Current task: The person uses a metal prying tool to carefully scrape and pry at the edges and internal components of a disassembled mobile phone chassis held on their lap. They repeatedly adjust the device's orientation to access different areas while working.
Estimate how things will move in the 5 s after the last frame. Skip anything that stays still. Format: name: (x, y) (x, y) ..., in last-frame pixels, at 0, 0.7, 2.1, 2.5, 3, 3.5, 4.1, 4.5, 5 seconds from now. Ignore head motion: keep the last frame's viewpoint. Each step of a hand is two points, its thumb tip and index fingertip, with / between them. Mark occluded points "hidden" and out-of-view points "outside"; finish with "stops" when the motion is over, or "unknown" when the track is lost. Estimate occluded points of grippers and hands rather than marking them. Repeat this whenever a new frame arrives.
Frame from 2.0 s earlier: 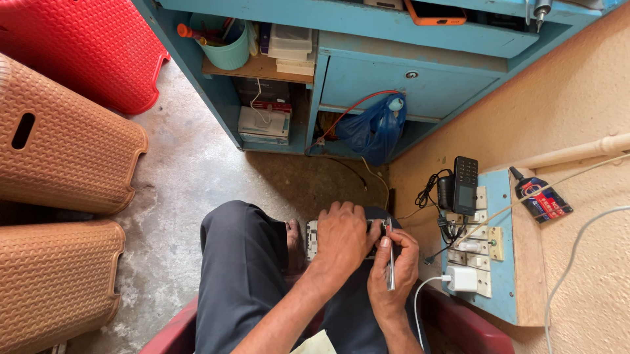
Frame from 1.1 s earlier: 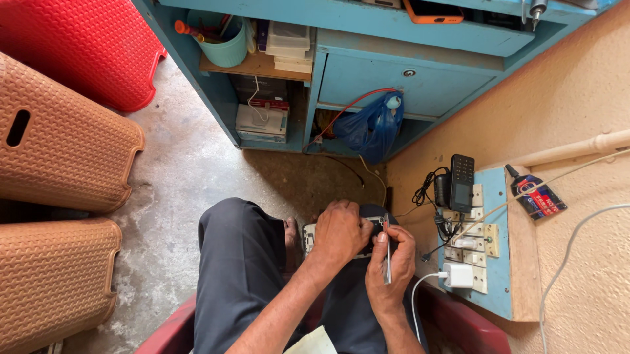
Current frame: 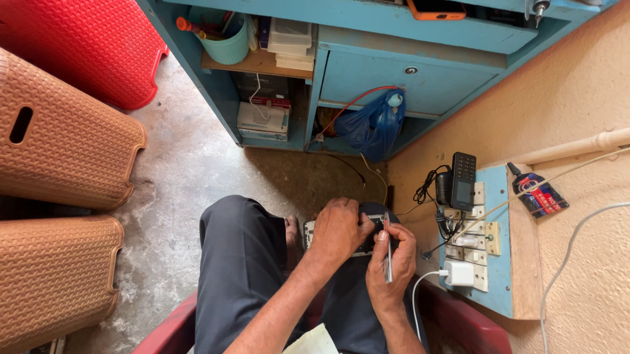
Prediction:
left hand: (362, 216)/(353, 214) (359, 221)/(351, 218) (352, 218)/(345, 218) (353, 217)/(346, 217) (353, 219)/(347, 217) (329, 219)/(324, 204) (344, 216)/(331, 218) (348, 217)/(340, 219) (346, 219)/(337, 220)

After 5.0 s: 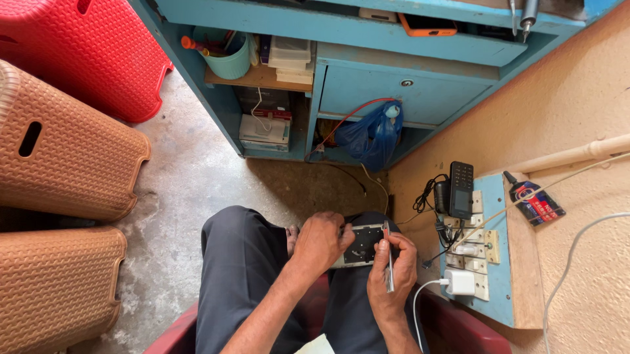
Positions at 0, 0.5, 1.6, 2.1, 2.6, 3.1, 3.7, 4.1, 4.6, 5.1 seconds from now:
left hand: (347, 229)/(338, 230) (348, 230)/(339, 232) (336, 232)/(326, 231) (336, 229)/(328, 232) (339, 230)/(329, 231) (334, 231)/(328, 232) (348, 227)/(341, 225) (363, 231)/(354, 223) (324, 241)/(323, 229) (304, 224)/(307, 224)
right hand: (383, 242)/(388, 238) (383, 242)/(388, 239) (382, 243)/(388, 241) (382, 244)/(388, 241) (382, 244)/(388, 241) (382, 243)/(387, 241) (383, 244)/(389, 240) (383, 244)/(389, 240) (390, 243)/(398, 227) (387, 242)/(393, 225)

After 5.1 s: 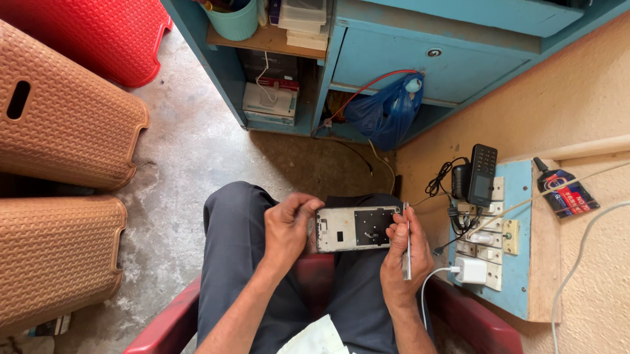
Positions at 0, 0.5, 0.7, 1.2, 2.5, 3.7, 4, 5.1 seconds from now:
metal prying tool: (408, 243) (391, 242) (386, 239) stops
left hand: (314, 202)/(317, 202) (313, 199)/(310, 202) (314, 198)/(310, 202) (306, 205)/(306, 211) (310, 221)/(297, 217) (316, 235)/(311, 231) (295, 218)/(287, 215) (321, 221)/(326, 205)
right hand: (402, 225)/(409, 207) (385, 223)/(392, 210) (378, 223)/(386, 208) stops

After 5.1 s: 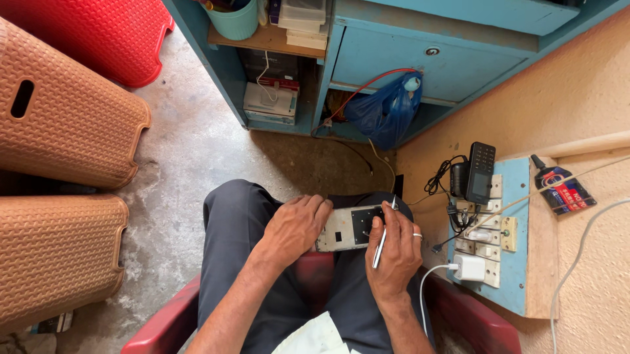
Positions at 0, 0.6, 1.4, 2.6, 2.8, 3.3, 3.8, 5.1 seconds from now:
metal prying tool: (383, 236) (383, 236) (356, 252) (360, 243) (358, 246) (379, 244) (369, 247) (359, 247)
left hand: (320, 218)/(325, 203) (316, 207)/(314, 201) (326, 222)/(332, 219) (325, 223)/(331, 219) (326, 223)/(331, 219) (326, 225)/(329, 220) (327, 225)/(337, 215) (327, 227)/(335, 216)
right hand: (377, 219)/(386, 205) (377, 219)/(385, 204) (343, 238)/(346, 227) (346, 230)/(349, 219) (345, 234)/(348, 219) (368, 230)/(366, 214) (354, 237)/(359, 230) (347, 237)/(352, 231)

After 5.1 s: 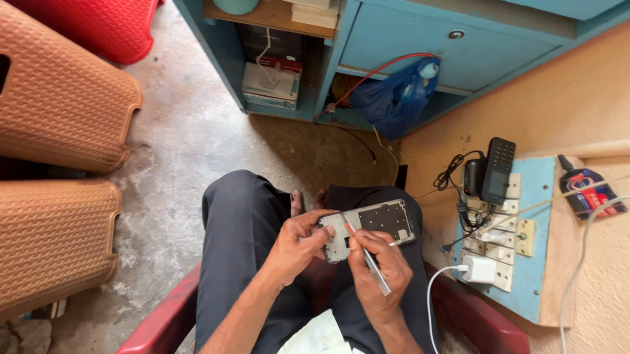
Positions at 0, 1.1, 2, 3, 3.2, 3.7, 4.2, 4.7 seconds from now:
disassembled phone chassis: (366, 230) (364, 230) (366, 229) (366, 239) (381, 250) (387, 254) stops
metal prying tool: (366, 254) (390, 243) (393, 241) (422, 255) (419, 247) (403, 248) (397, 252) (398, 252)
left hand: (332, 230)/(340, 218) (338, 217)/(328, 213) (331, 213)/(332, 209) (350, 234)/(348, 232) (371, 258)/(363, 260) (375, 225)/(377, 223) stops
right hand: (353, 242)/(359, 236) (379, 230)/(380, 225) (382, 228)/(383, 224) (410, 239)/(417, 225) (406, 233)/(409, 219) (390, 234)/(394, 220) (386, 236)/(392, 222) (387, 236)/(391, 224)

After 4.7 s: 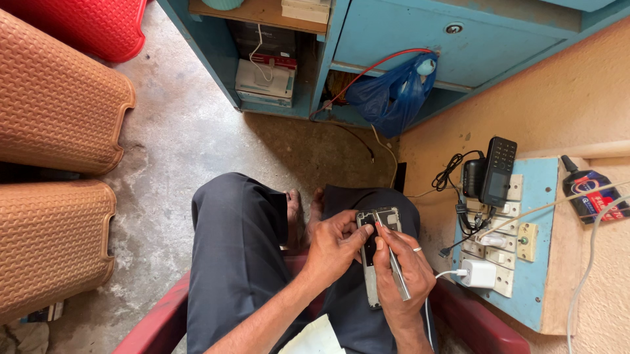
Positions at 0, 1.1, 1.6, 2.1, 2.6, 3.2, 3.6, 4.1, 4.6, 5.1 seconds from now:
metal prying tool: (392, 257) (381, 255) (388, 253) (386, 255) (380, 255) (391, 255) (386, 254) (382, 254) (378, 253) (384, 252)
right hand: (380, 240)/(385, 227) (371, 240)/(373, 226) (377, 237)/(383, 224) (374, 241)/(379, 227) (370, 241)/(371, 227) (379, 238)/(384, 224) (374, 238)/(379, 226) (371, 239)/(375, 225) (367, 238)/(368, 225) (372, 238)/(376, 224)

